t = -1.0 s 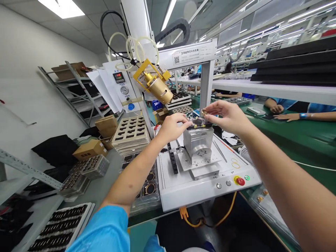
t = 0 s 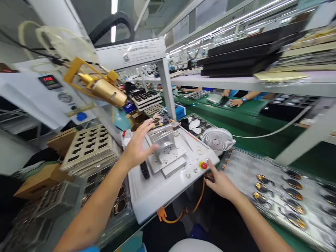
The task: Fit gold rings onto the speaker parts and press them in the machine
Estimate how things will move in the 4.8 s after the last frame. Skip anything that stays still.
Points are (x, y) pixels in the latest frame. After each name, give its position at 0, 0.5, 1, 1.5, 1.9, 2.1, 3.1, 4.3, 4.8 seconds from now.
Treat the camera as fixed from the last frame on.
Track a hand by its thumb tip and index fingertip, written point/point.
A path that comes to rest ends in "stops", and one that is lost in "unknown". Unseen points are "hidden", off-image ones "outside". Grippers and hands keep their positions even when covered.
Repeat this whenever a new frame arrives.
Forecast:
gold ring case: (209, 178) (198, 192) (195, 203) (192, 206) (192, 209) (198, 215) (173, 210) (193, 225) (184, 207)
black disc with flex cable: (264, 180) (264, 180) (264, 180) (262, 171) (254, 173) (220, 188) (174, 189) (195, 193) (190, 203)
left hand: (158, 148)/(155, 129) (191, 198)/(191, 189) (198, 207)/(195, 192) (195, 210)/(191, 197) (196, 215)/(194, 200) (198, 225)/(200, 198) (169, 217)/(176, 189) (201, 245)/(199, 207) (185, 221)/(182, 197)
right hand: (205, 178)/(205, 160) (198, 202)/(197, 175) (216, 191)/(216, 179) (254, 176)/(259, 173) (253, 172)/(244, 168) (221, 185)/(215, 183) (183, 162)/(185, 164) (191, 198)/(193, 197) (187, 205)/(196, 208)

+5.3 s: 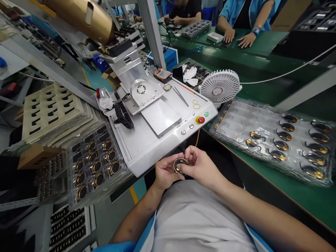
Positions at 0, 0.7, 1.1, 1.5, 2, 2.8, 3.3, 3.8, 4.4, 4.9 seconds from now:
gold ring case: (180, 165) (180, 166) (171, 156) (173, 158) (175, 156) hidden hidden (84, 155) hidden hidden
gold ring case: (119, 48) (119, 48) (119, 48) (119, 48) (119, 48) (119, 48) (119, 48) (119, 48) (118, 51) (125, 44)
gold ring case: hidden hidden hidden hidden hidden hidden hidden hidden outside (67, 23)
black disc with flex cable: (181, 165) (180, 166) (172, 156) (173, 158) (175, 156) hidden hidden (84, 155) hidden hidden
left hand: (184, 179)/(177, 156) (185, 180)/(176, 158) (176, 165)/(168, 150) (183, 166)/(171, 146) (182, 163)/(171, 145) unknown
right hand: (177, 166)/(188, 160) (174, 167)/(185, 165) (168, 154)/(177, 151) (174, 119)/(183, 123) (175, 157)/(183, 158) unknown

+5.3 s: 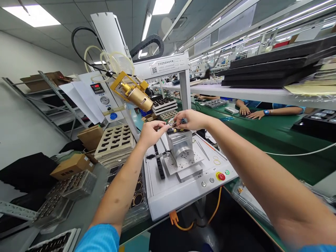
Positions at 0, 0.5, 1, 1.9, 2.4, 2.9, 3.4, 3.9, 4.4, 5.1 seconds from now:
gold ring case: (177, 122) (199, 123) (236, 191) (215, 218) (210, 221) (209, 223) (218, 229) (197, 214) (207, 230) (212, 232)
gold ring case: (168, 126) (177, 125) (175, 123) stops
black disc with flex cable: (293, 216) (293, 216) (293, 216) (293, 216) (293, 216) (297, 214) (230, 209) (200, 191) (200, 194) (216, 200)
left hand: (170, 127)/(167, 131) (186, 126)/(181, 128) (181, 141)/(181, 129) (208, 227)/(207, 210) (210, 225)/(209, 210) (211, 231)/(210, 217) (217, 243)/(221, 209) (196, 223)/(198, 194) outside/(200, 198) outside/(217, 210)
right hand: (178, 128)/(178, 129) (203, 127)/(207, 128) (236, 194)/(234, 184) (214, 237)/(214, 196) (274, 211)/(274, 207) (298, 213)/(296, 215) (234, 209)/(226, 208) (203, 170)/(205, 172) (199, 196)/(197, 192) (213, 201)/(213, 203)

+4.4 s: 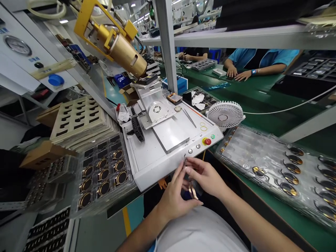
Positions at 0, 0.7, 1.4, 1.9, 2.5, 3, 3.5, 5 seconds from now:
gold ring case: (193, 193) (197, 193) (188, 181) (189, 183) (188, 185) (179, 172) (180, 173) (117, 162)
black disc with flex cable: (186, 162) (203, 164) (192, 181) (194, 181) (192, 182) (181, 172) (178, 173) (114, 163)
left hand: (201, 205)/(185, 166) (205, 213)/(202, 174) (193, 198)/(185, 172) (192, 198)/(184, 173) (193, 199)/(184, 176) (180, 179)/(176, 164) (187, 182)/(174, 159) (120, 160)/(122, 162)
right hand: (186, 165)/(183, 160) (199, 168)/(198, 168) (188, 183)/(197, 179) (190, 184)/(196, 177) (185, 184)/(195, 187) (184, 140)/(191, 146) (182, 159)/(191, 163) unknown

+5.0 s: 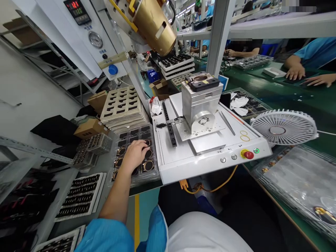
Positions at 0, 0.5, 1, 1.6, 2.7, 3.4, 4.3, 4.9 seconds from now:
gold ring case: (200, 78) (200, 78) (206, 73) (281, 141) (234, 197) (227, 202) (217, 204) (211, 194)
gold ring case: hidden (157, 135) (174, 100) (202, 84) (193, 73) stops
black disc with flex cable: (326, 215) (326, 215) (326, 215) (326, 215) (326, 215) (319, 207) (238, 188) (217, 167)
left hand: (149, 147)/(149, 150) (164, 142)/(159, 135) (182, 108)/(179, 110) (214, 93)/(212, 86) (232, 203)/(231, 184) (231, 209)/(229, 190) (214, 217)/(224, 183) (212, 207)/(209, 167)

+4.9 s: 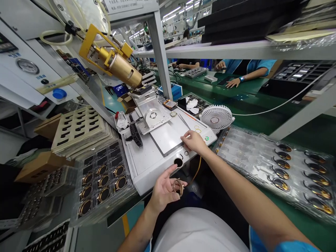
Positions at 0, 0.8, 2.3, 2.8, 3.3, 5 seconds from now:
gold ring case: (177, 188) (191, 192) (183, 183) (182, 183) (173, 175) (175, 180)
black disc with flex cable: (178, 162) (188, 164) (184, 180) (182, 180) (174, 173) (171, 177)
left hand: (178, 198)/(176, 165) (198, 209)/(189, 173) (187, 197)/(180, 176) (185, 197)/(177, 176) (173, 181)/(171, 169) (185, 180)/(183, 173)
right hand: (182, 137)/(185, 136) (187, 166)/(187, 169) (183, 185)/(188, 177) (177, 184)/(187, 182) (171, 171)/(179, 172) unknown

